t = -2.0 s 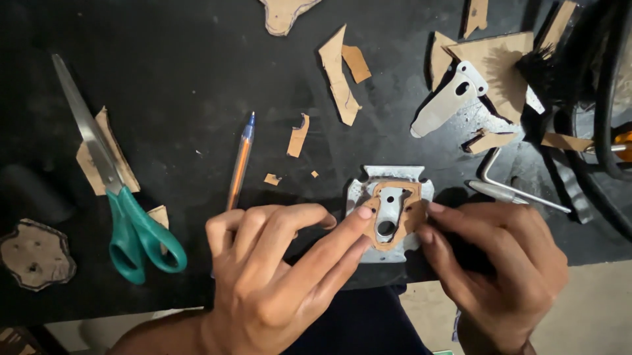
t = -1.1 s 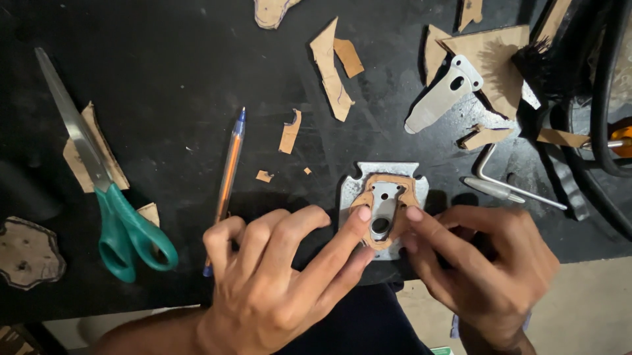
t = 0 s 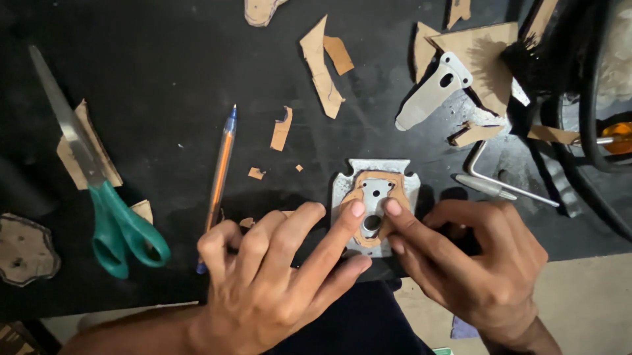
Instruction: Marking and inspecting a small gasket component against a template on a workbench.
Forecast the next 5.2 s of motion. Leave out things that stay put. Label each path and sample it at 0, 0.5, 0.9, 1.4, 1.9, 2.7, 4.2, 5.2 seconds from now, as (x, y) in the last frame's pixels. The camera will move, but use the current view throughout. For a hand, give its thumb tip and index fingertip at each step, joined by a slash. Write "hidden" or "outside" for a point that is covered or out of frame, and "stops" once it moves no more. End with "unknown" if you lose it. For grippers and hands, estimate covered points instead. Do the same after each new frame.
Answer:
brown paper gasket with cut-out center: (375, 206) (376, 206) (371, 209) (375, 209) (377, 213) (375, 233) (378, 296) (378, 277)
left hand: (369, 260)/(355, 205) (369, 257)/(355, 203) (359, 272)/(343, 214) (371, 266)/(353, 209) (372, 279)/(354, 217) (385, 298)/(362, 231) (344, 325)/(333, 297) outside
right hand: (394, 227)/(394, 200) (399, 232)/(403, 207) (397, 231)/(392, 203) (405, 225)/(397, 204) (402, 230)/(433, 202) (392, 251)/(402, 229) (417, 286)/(410, 284) (409, 302)/(389, 294)

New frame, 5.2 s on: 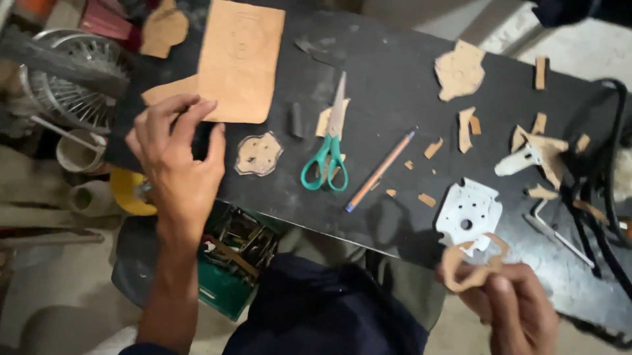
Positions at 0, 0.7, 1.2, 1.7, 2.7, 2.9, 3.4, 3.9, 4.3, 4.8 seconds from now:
brown paper gasket with cut-out center: (473, 262) (493, 225) (439, 243) (429, 240) stops
brown paper sheet with traced outline: (240, 61) (347, 106) (475, 213) stops
left hand: (215, 125)/(215, 105) (302, 196)/(318, 182) (416, 263)/(420, 265) (411, 268)/(412, 273) stops
right hand: (498, 278)/(475, 282) (521, 248)/(501, 257) (467, 261)/(451, 273) (452, 254)/(438, 270) (452, 254)/(443, 279) stops

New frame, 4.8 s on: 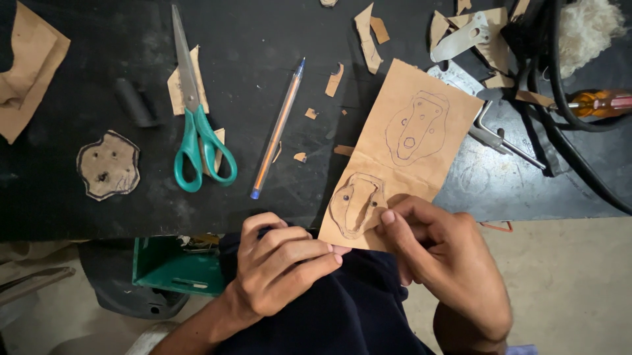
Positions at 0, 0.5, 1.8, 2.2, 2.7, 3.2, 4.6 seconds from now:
brown paper gasket with cut-out center: (358, 205) (383, 213) (481, 182) (497, 194) (492, 212) (347, 170) (342, 167)
brown paper sheet with traced outline: (401, 158) (408, 146) outside stops
solid brown cardboard template with printed lettering: hidden outside outside outside (344, 195) (334, 171) (340, 169)
left hand: (342, 246)/(339, 257) (329, 252)/(332, 249) outside outside (364, 167)/(350, 168) (306, 184)/(293, 181) (327, 211)/(314, 180)
right hand: (384, 216)/(385, 240) (411, 223)/(408, 254) (503, 202)/(479, 217) (525, 217)/(489, 234) (526, 237)/(500, 248) (379, 171)/(391, 207) (356, 191)/(365, 147)

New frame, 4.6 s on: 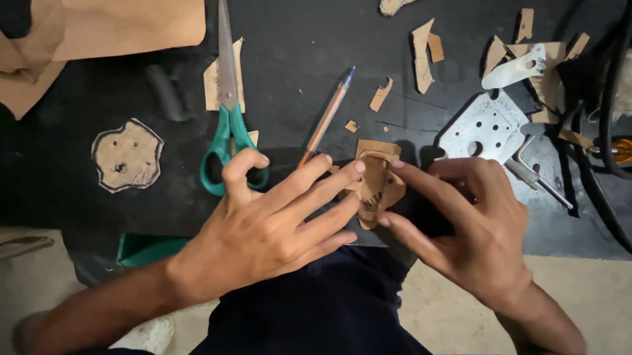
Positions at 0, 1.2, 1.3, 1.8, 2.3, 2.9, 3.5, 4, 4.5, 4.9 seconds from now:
left hand: (354, 227)/(347, 195) (321, 282)/(380, 203) (324, 275)/(384, 196) (321, 264)/(377, 192) (327, 256)/(374, 189) (333, 263)/(374, 183) (343, 266)/(359, 186) (337, 252)/(337, 172) (336, 250)/(342, 170) (332, 259)/(359, 183)
right hand: (385, 209)/(402, 166) (387, 214)/(413, 162) (393, 211)/(403, 183) (403, 215)/(395, 190) (400, 227)/(382, 199) (399, 237)/(390, 202) (384, 227)/(377, 201) (378, 233)/(371, 207) (386, 240)/(364, 211) (384, 236)/(361, 209)

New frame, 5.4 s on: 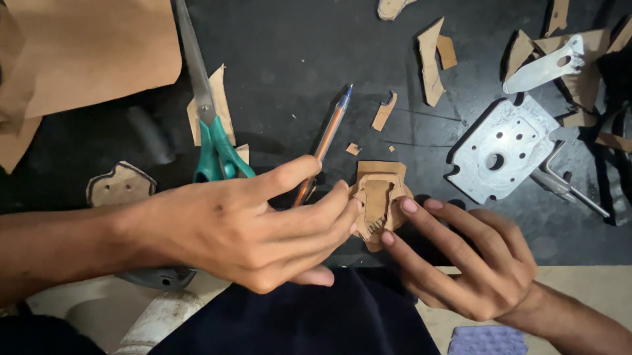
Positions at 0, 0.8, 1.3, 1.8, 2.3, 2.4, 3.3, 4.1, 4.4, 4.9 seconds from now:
brown paper gasket with cut-out center: (377, 206) (378, 206) (376, 204) (376, 208) (378, 211) (377, 219) (523, 190) (564, 210) (579, 221) (424, 219)
solid brown cardboard template with printed lettering: (377, 203) (377, 202) (374, 203) (374, 205) (378, 215) (378, 215) (388, 236) (376, 272) (381, 235) (377, 263)
left hand: (345, 283)/(355, 205) (343, 282)/(351, 204) (340, 292)/(336, 216) (337, 288)/(338, 214) (357, 246)/(361, 196) (356, 223)/(359, 189) (408, 305)/(409, 226) (339, 300)/(359, 248) (370, 255)/(374, 182) (356, 271)/(334, 231)
right hand: (399, 275)/(386, 235) (400, 280)/(386, 233) (401, 262)/(397, 233) (399, 264)/(389, 228) (369, 275)/(403, 193) (366, 262)/(393, 175) (542, 201)/(610, 157) (593, 204)/outside (605, 219)/outside (452, 230)/(464, 194)

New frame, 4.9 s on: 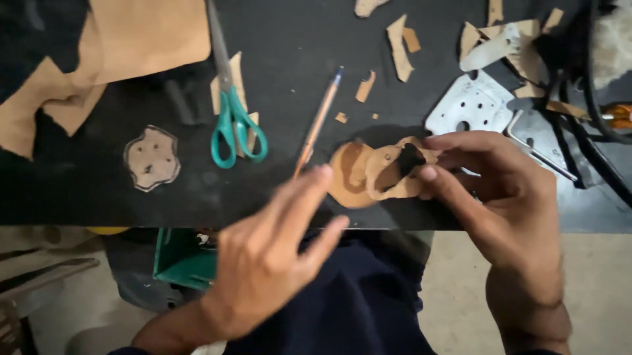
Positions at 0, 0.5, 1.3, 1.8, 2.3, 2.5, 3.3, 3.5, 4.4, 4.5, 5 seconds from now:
brown paper gasket with cut-out center: (400, 170) (390, 185) (364, 193) (372, 194) (374, 193) (372, 191) (365, 196) stops
solid brown cardboard template with printed lettering: (355, 176) (355, 176) (355, 176) (364, 176) (366, 176) (365, 175) (365, 176) (366, 175) stops
left hand: (347, 215)/(326, 171) (351, 247)/(360, 239) (336, 227)/(335, 223) (348, 233)/(351, 227) (345, 230)/(342, 226) (346, 230)/(341, 223) (348, 228)/(340, 222) stops
right hand: (422, 174)/(429, 145) (419, 196)/(422, 164) (389, 183)/(400, 167) (378, 231)/(407, 173) (372, 222)/(399, 165) (369, 212)/(395, 164) (390, 185)/(401, 172) stops

